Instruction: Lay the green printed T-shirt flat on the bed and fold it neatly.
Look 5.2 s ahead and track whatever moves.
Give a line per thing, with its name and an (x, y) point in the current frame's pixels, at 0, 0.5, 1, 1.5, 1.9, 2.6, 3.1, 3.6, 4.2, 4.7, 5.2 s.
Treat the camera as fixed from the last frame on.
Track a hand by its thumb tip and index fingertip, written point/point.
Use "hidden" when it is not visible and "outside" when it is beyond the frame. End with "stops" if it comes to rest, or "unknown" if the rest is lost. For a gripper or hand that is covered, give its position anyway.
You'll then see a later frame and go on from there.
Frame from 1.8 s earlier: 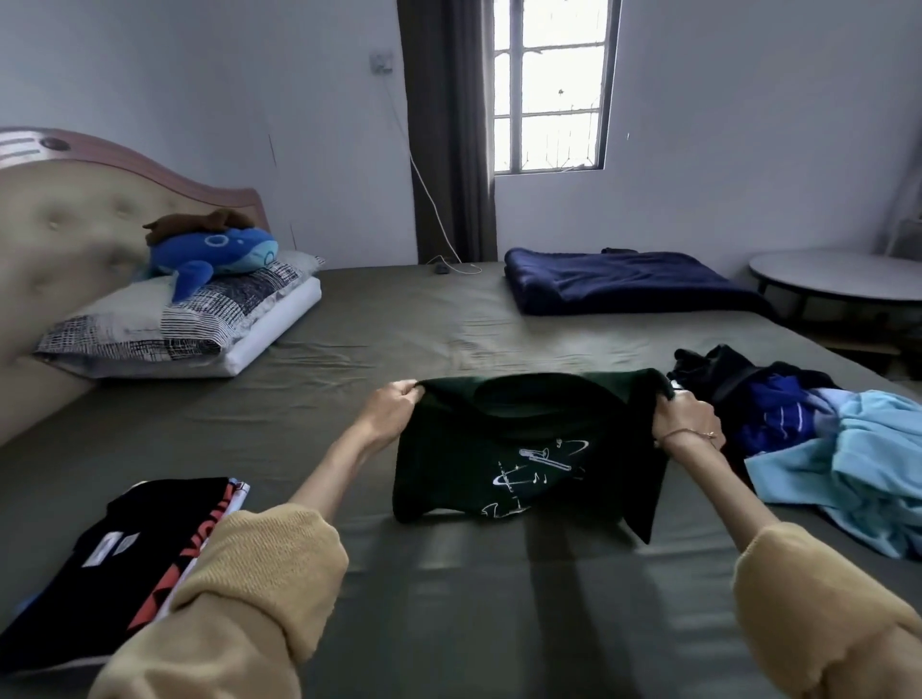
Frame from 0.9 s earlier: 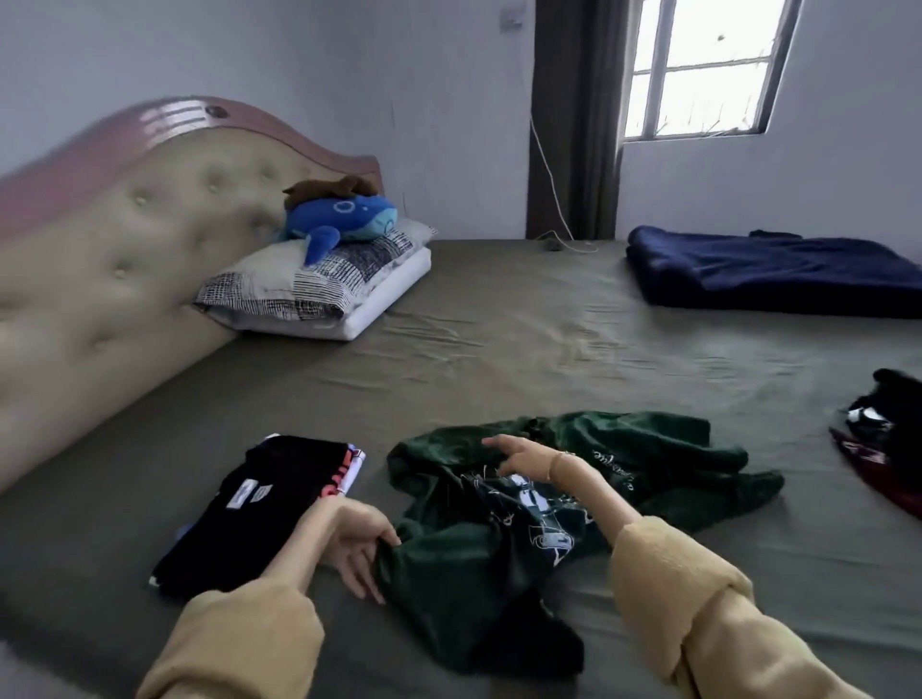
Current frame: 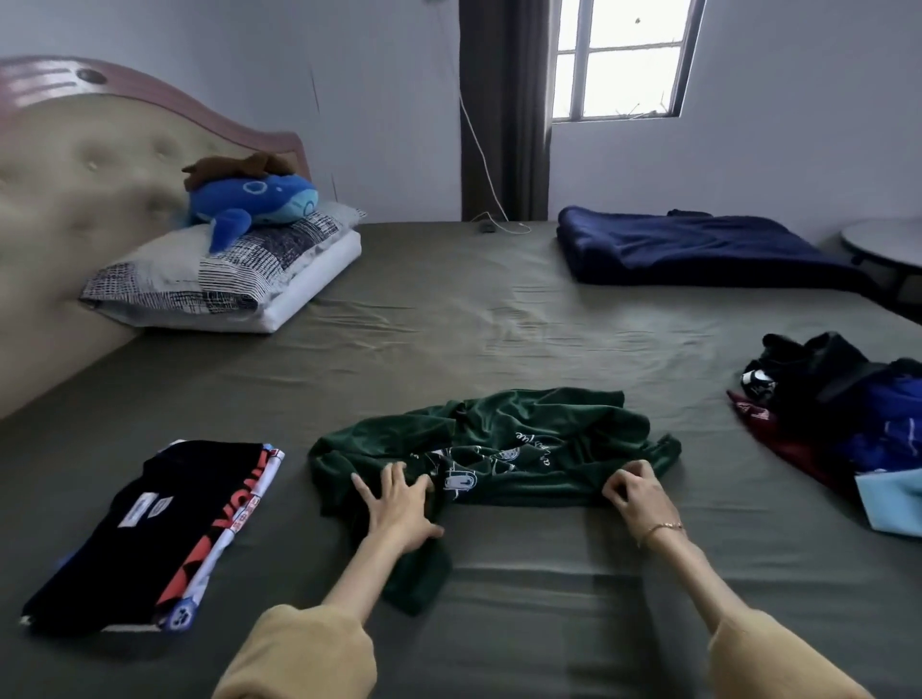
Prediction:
green printed T-shirt: (497, 454) (496, 467) (506, 474) (509, 499) (505, 491) (471, 368) (454, 236) (474, 288) (532, 114) (537, 292) (538, 416)
left hand: (438, 524)/(426, 484) (401, 478)/(416, 455) (441, 505)/(449, 515) (385, 528)/(397, 518) (349, 496)/(357, 483) (354, 297)/(357, 316) (326, 144)/(322, 161) (342, 198)/(352, 208) (414, 61)/(410, 69) (425, 318)/(434, 320) (408, 505)/(413, 509)
right hand: (605, 487)/(603, 492) (612, 510)/(610, 493) (641, 591)/(637, 554) (679, 584)/(660, 571) (685, 574)/(679, 566) (633, 332)/(634, 325) (666, 162)/(665, 156) (641, 193)/(648, 202) (686, 56)/(683, 72) (680, 329)/(683, 337) (738, 526)/(738, 523)

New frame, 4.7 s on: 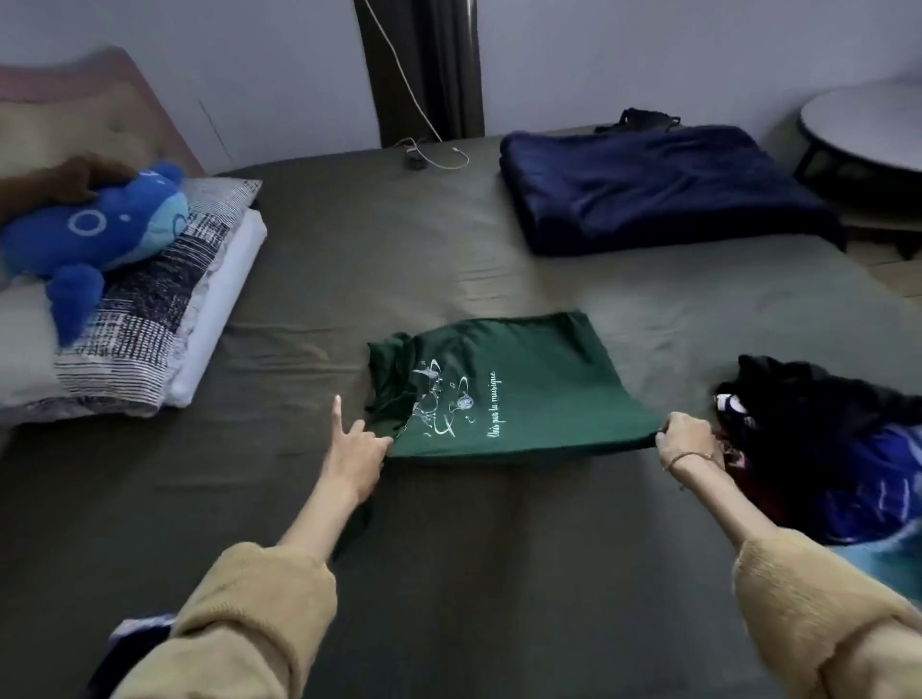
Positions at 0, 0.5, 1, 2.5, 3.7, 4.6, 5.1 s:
green printed T-shirt: (504, 392) (521, 530) (518, 548) (529, 491) (522, 484) (466, 457) (461, 450)
left hand: (377, 449)/(387, 436) (404, 676)/(409, 664) (426, 637)/(431, 642) (525, 373)/(512, 384) (411, 385)/(389, 370) (354, 398)/(367, 394) (358, 398)/(367, 393)
right hand: (668, 436)/(669, 434) (726, 657)/(722, 633) (700, 654)/(699, 634) (621, 367)/(632, 379) (522, 377)/(524, 374) (410, 373)/(402, 366) (399, 363)/(401, 368)

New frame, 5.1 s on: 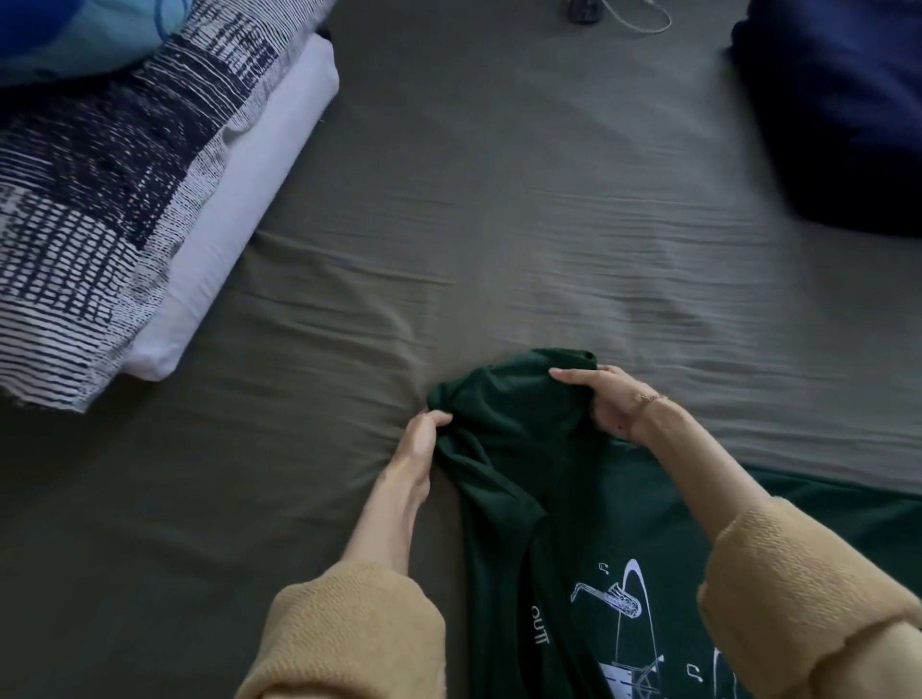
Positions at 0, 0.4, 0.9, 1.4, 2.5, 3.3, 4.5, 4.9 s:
green printed T-shirt: (655, 598) (619, 578) (603, 572) (608, 574) outside (651, 576) outside outside
left hand: (453, 416)/(467, 404) (451, 413)/(455, 399) (440, 397)/(448, 400) (435, 395)/(440, 400) (352, 573)/(364, 583) (356, 562)/(357, 539) outside outside
right hand: (545, 375)/(541, 378) (496, 362)/(514, 359) (500, 329)/(512, 336) (504, 341)/(497, 315) (396, 563)/(403, 546) (404, 482)/(376, 465) outside outside

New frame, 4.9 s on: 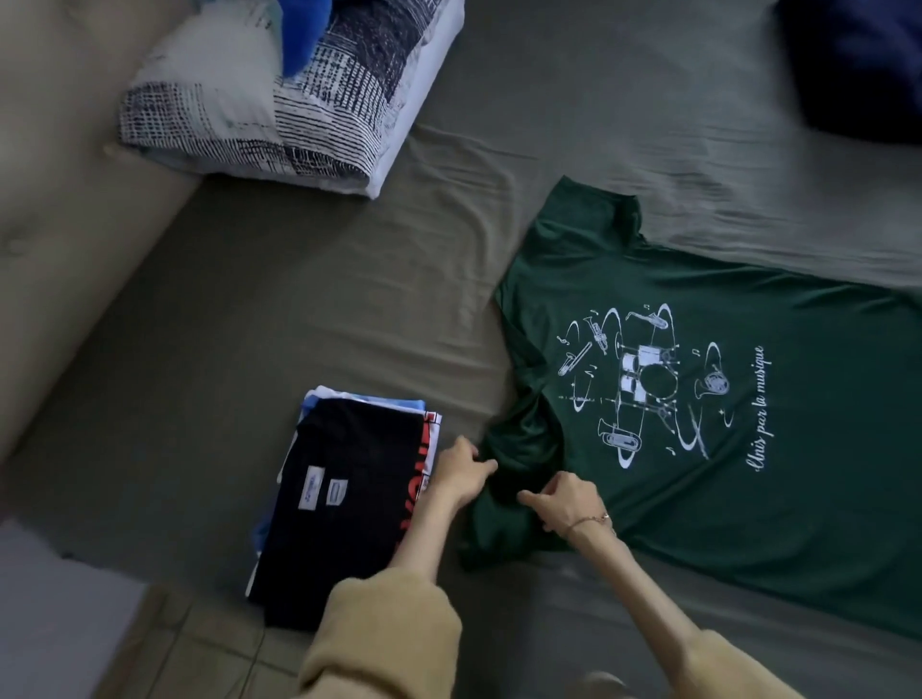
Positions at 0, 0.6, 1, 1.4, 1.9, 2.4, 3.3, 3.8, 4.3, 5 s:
left hand: (494, 457)/(474, 452) (458, 425)/(447, 433) (509, 464)/(456, 448) (489, 527)/(475, 527) (466, 572)/(454, 560) (485, 529)/(462, 492) (701, 583)/(695, 566) (790, 604)/(769, 586) (895, 621)/(894, 623) (890, 479)/(886, 485)
right hand: (514, 493)/(537, 502) (518, 525)/(541, 519) (543, 515)/(565, 525) (562, 524)/(579, 528) (572, 589)/(595, 622) (630, 543)/(628, 574) outside outside outside outside

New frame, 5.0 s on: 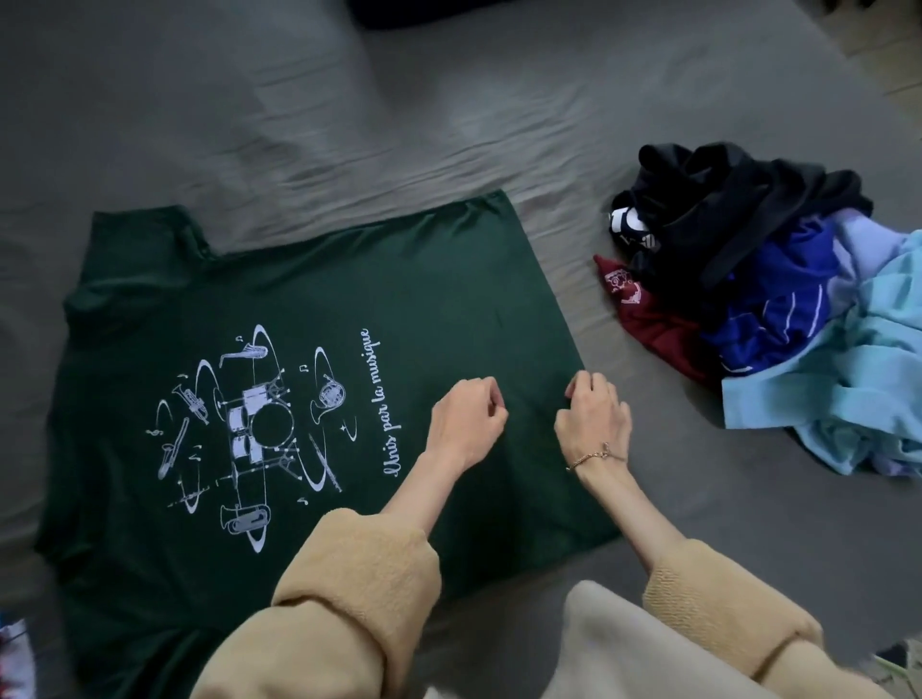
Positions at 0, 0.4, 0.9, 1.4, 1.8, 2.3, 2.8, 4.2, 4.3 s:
green printed T-shirt: (331, 418) (346, 391) stops
left hand: (493, 402)/(497, 406) (448, 265)/(428, 234) (397, 251)/(380, 217) (293, 267)/(276, 235) (152, 304)/(106, 289) (186, 382)/(152, 352) (154, 579)/(130, 509) (278, 657)/(248, 609) (295, 644)/(289, 591)
right hand: (577, 408)/(574, 388) (466, 263)/(462, 230) (432, 247)/(435, 208) (432, 248)/(443, 209) (413, 271)/(423, 230) (396, 346)/(408, 301) (462, 460)/(482, 409) (565, 540)/(571, 489) (570, 542)/(566, 492)

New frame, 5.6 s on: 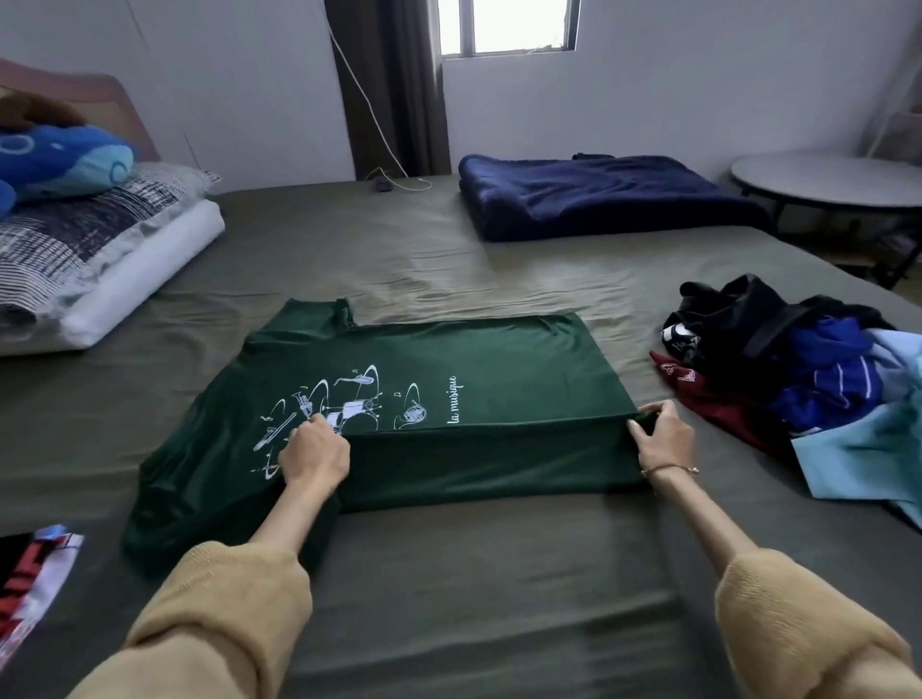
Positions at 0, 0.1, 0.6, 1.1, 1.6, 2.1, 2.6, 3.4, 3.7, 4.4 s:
green printed T-shirt: (418, 411) (419, 408) (418, 409) (418, 405) (419, 405) (421, 412) (417, 415) (397, 414) stops
left hand: (317, 438)/(315, 432) (329, 431)/(323, 429) (407, 428)/(390, 420) (399, 422)/(384, 417) (499, 463)/(492, 418) (434, 466)/(432, 430) (199, 520)/(230, 473) (155, 503)/(170, 503) (145, 505)/(160, 509) (148, 509)/(146, 512)
right hand: (633, 424)/(647, 417) (629, 414)/(647, 410) (628, 414)/(648, 425) (633, 410)/(653, 419) (553, 473)/(564, 415) (526, 471)/(533, 428) (357, 588)/(313, 560) (275, 380)/(293, 385) (274, 410)/(295, 410) (268, 383)/(269, 375)

